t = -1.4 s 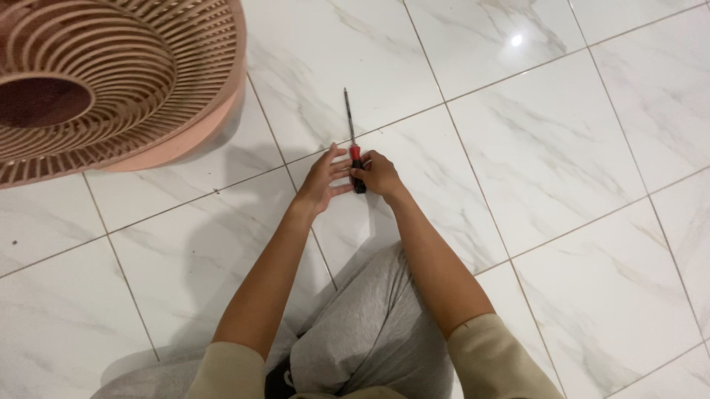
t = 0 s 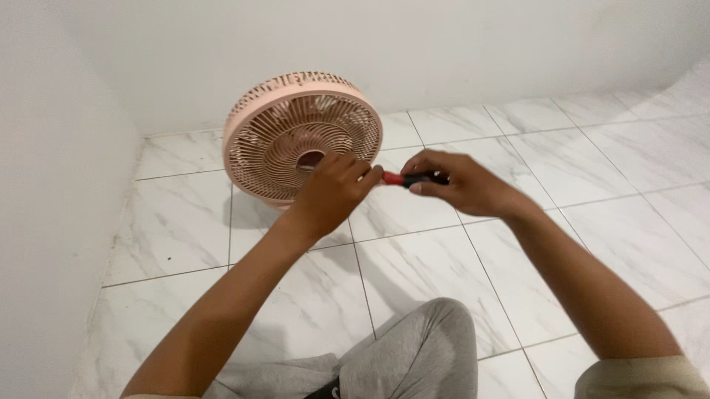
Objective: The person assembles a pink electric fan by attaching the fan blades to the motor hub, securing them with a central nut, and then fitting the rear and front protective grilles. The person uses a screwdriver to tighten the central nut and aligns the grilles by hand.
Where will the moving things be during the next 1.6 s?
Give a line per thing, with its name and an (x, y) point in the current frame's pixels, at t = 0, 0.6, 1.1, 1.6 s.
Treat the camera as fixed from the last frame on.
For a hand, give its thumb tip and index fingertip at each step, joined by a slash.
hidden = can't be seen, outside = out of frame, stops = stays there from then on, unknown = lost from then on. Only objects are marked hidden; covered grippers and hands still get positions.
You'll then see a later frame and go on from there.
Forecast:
red and black screwdriver: (389, 177) (343, 14) outside outside
left hand: (367, 180)/(375, 170) (322, 50)/(326, 38) (314, 36)/(314, 27) (315, 34)/(314, 27)
right hand: (414, 191)/(409, 177) outside outside outside

